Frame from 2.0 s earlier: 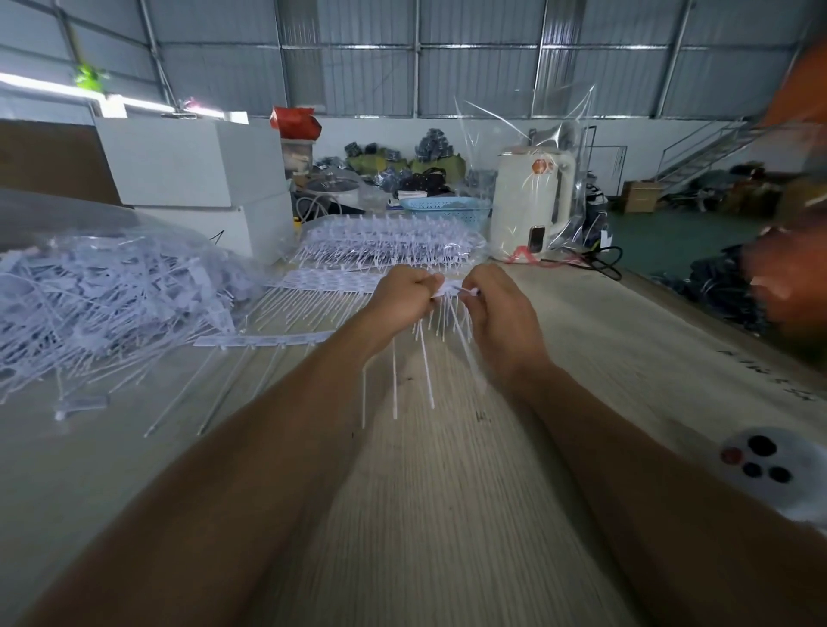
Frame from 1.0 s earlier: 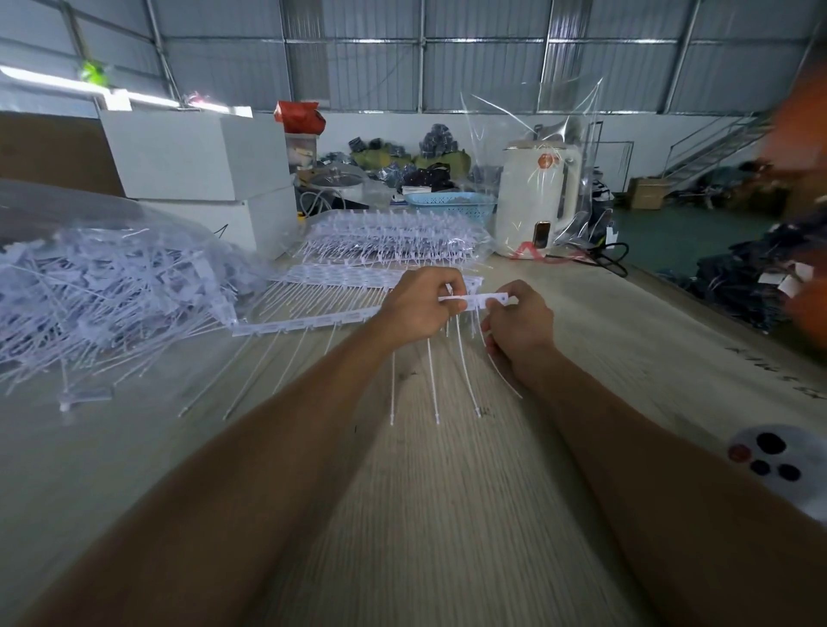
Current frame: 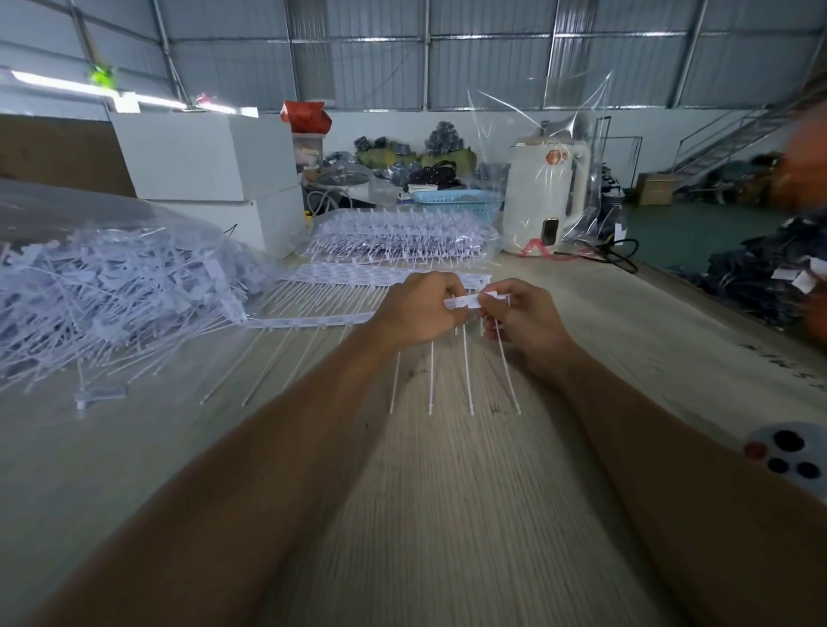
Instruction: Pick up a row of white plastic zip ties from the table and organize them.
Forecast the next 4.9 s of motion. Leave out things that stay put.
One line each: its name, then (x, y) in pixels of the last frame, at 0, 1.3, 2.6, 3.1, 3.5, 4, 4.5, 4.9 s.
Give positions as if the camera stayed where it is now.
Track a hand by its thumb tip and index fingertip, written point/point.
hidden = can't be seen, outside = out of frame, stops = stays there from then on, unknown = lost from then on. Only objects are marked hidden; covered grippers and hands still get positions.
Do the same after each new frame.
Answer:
bunch of white zip ties: hidden (490, 297) (496, 289) (489, 289) (484, 290) (493, 288) (509, 293) (496, 291)
left hand: (470, 309)/(467, 302) (454, 313)/(454, 302) (464, 312)/(451, 298) (455, 315)/(435, 323) (447, 314)/(429, 327) (459, 300)/(462, 303) (456, 300)/(459, 304) (470, 302)/(463, 288)
right hand: (483, 300)/(480, 301) (474, 297)/(478, 273) (468, 305)/(475, 301) (471, 306)/(472, 300) (473, 295)/(482, 301) (469, 302)/(475, 312) (492, 262)/(478, 296) (471, 278)/(466, 302)

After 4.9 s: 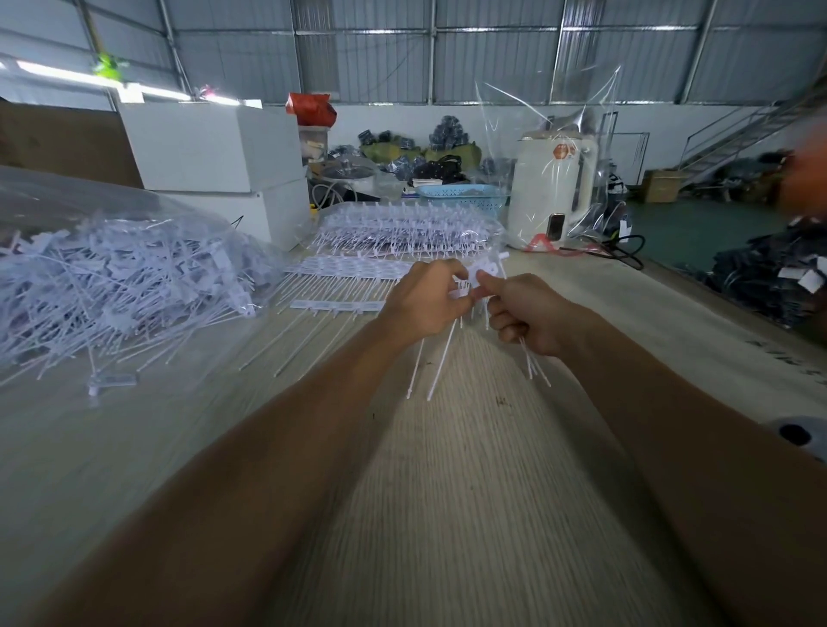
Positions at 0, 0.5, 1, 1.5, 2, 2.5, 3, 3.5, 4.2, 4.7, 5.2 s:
row of white zip ties: (452, 295) (427, 326) (431, 312) (444, 305) (445, 302) (451, 300) (447, 303) (448, 306) (446, 307) (402, 334) (402, 334)
bunch of white zip ties: (501, 284) (498, 293) (485, 301) (488, 287) (499, 275) (511, 272) (538, 251) stops
left hand: (474, 295)/(468, 281) (413, 324)/(423, 316) (434, 313)/(434, 309) (440, 303)/(441, 308) (456, 299)/(449, 301) (463, 305)/(457, 298) (459, 307)/(453, 300) (458, 308)/(453, 303) (458, 308)/(453, 303) (487, 318)/(493, 311) (511, 340)/(494, 346)
right hand: (476, 271)/(471, 295) (473, 300)/(470, 316) (452, 313)/(462, 326) (473, 302)/(471, 310) (482, 275)/(481, 287) (498, 266)/(492, 275) (508, 242)/(525, 249) (490, 249)/(509, 268) (499, 226)/(477, 255) (506, 239)/(485, 250) (491, 255)/(479, 258)

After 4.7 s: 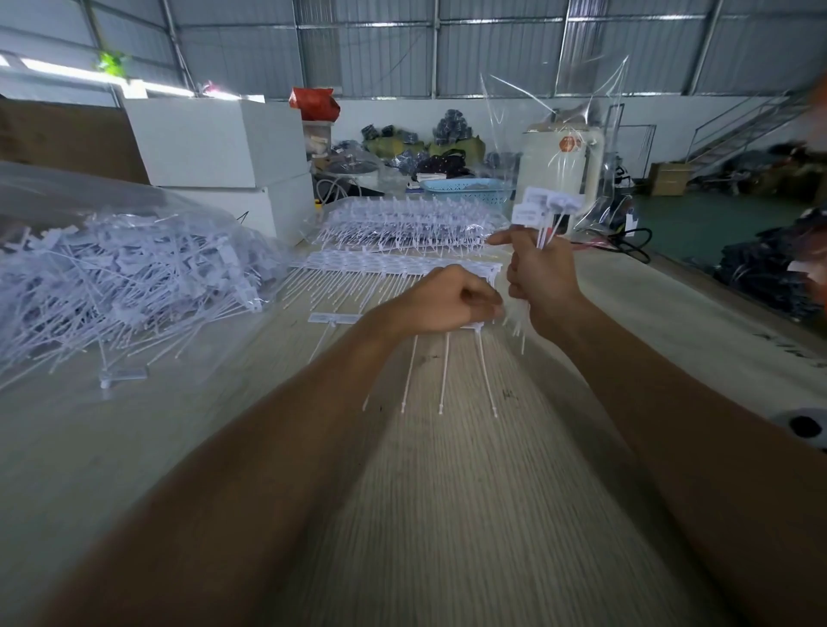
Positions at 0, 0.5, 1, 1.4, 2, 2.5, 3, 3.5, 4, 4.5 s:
row of white zip ties: (420, 328) (420, 328) (420, 328) (420, 328) (420, 328) (420, 328) (444, 327) (450, 295) (458, 295) (454, 287)
bunch of white zip ties: (541, 239) (539, 245) (540, 245) (535, 246) (527, 248) (548, 246) (491, 286) (510, 266) (514, 269) (513, 257)
left hand: (494, 312)/(500, 305) (518, 334)/(501, 340) (521, 325)/(508, 333) (517, 321)/(512, 322) (515, 328)/(517, 314) (505, 313)/(504, 307) (465, 337)/(449, 328) (457, 298)/(457, 291) (453, 293)/(444, 300) (454, 290)/(453, 286)
right hand: (513, 233)/(492, 243) (498, 248)/(486, 252) (490, 247)/(489, 245) (486, 250)/(487, 246) (481, 260)/(478, 275) (529, 233)/(502, 265) (478, 305)/(490, 316) (475, 283)/(480, 303) (478, 283)/(490, 305) (480, 268)/(497, 290)

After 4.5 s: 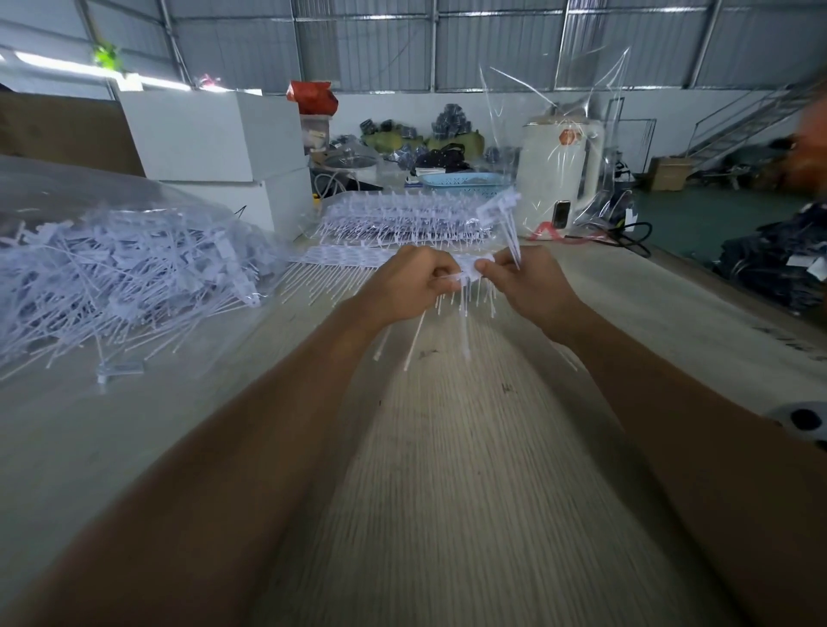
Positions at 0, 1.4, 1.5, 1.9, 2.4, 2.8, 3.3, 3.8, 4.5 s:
bunch of white zip ties: (513, 251) (515, 251) (515, 251) (504, 257) (512, 258) (507, 260) (498, 269) (499, 264) (523, 252)
left hand: (454, 284)/(453, 280) (459, 296)/(461, 279) (460, 296)/(462, 279) (462, 297)/(463, 280) (478, 292)/(462, 276) (450, 296)/(458, 297) (446, 296)/(442, 312) (450, 305)/(457, 299) (464, 295)/(469, 274)
right hand: (480, 261)/(497, 284) (491, 278)/(494, 278) (491, 274)/(495, 278) (486, 241)/(492, 302) (478, 276)/(483, 288) (477, 279)/(478, 296) (476, 281)/(492, 288) (489, 277)/(498, 300) (498, 266)/(493, 273)

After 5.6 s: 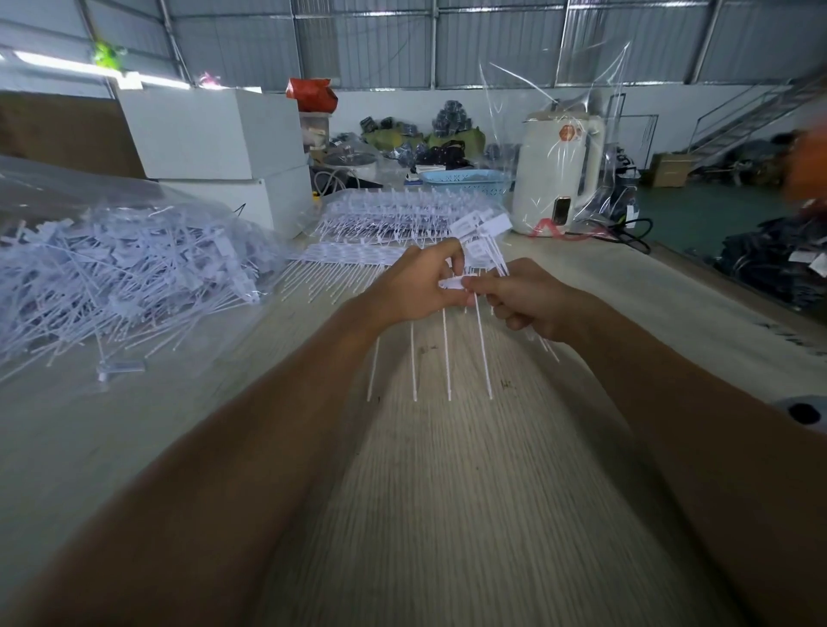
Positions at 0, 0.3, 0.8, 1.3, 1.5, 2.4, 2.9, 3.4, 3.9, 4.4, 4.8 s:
left hand: (474, 300)/(456, 276) (454, 298)/(458, 285) (446, 289)/(444, 307) (449, 296)/(454, 284) (452, 299)/(458, 281) (464, 292)/(457, 272) (456, 290)/(469, 271) (449, 276)/(455, 275) (447, 282)/(450, 291) (448, 292)/(455, 268) (454, 287)/(461, 270)
right hand: (463, 281)/(479, 289) (481, 278)/(491, 289) (477, 276)/(486, 297) (481, 270)/(497, 293) (499, 268)/(509, 288) (487, 247)/(485, 276) (487, 266)/(484, 284) (472, 272)/(480, 289) (479, 272)/(483, 281) (484, 282)/(488, 300) (499, 253)/(498, 282)

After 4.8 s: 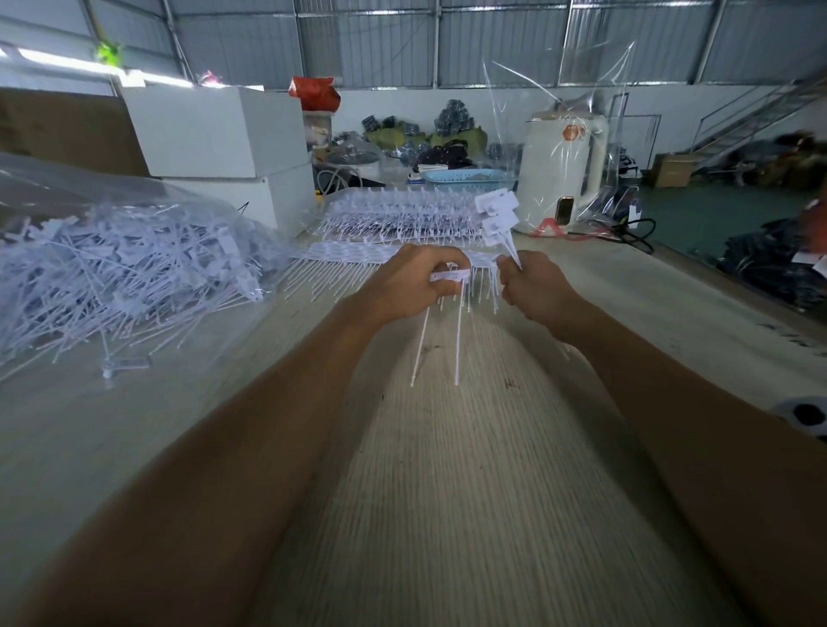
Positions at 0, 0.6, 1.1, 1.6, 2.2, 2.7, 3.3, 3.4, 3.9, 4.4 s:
row of white zip ties: (450, 277) (454, 272) (473, 268) (469, 263) (461, 251) (460, 260) hidden hidden hidden hidden
bunch of white zip ties: (512, 251) (501, 250) (525, 249) (522, 246) (521, 245) (554, 243) (501, 250) (503, 245) (531, 256) (512, 250)
left hand: (458, 287)/(464, 270) (464, 284)/(455, 271) (451, 283)/(463, 262) (446, 258)/(454, 274) (446, 243)/(456, 244) (452, 264)/(463, 249) (469, 251)/(465, 234) (470, 242)/(466, 233) (517, 281)/(508, 291) (512, 276)/(516, 308)
right hand: (503, 253)/(502, 282) (482, 265)/(481, 279) (503, 273)/(507, 276) (496, 259)/(501, 272) (490, 253)/(489, 267) (522, 255)/(518, 259) (477, 251)/(478, 275) (489, 242)/(487, 264) (528, 230)/(519, 240) (501, 227)/(491, 251)

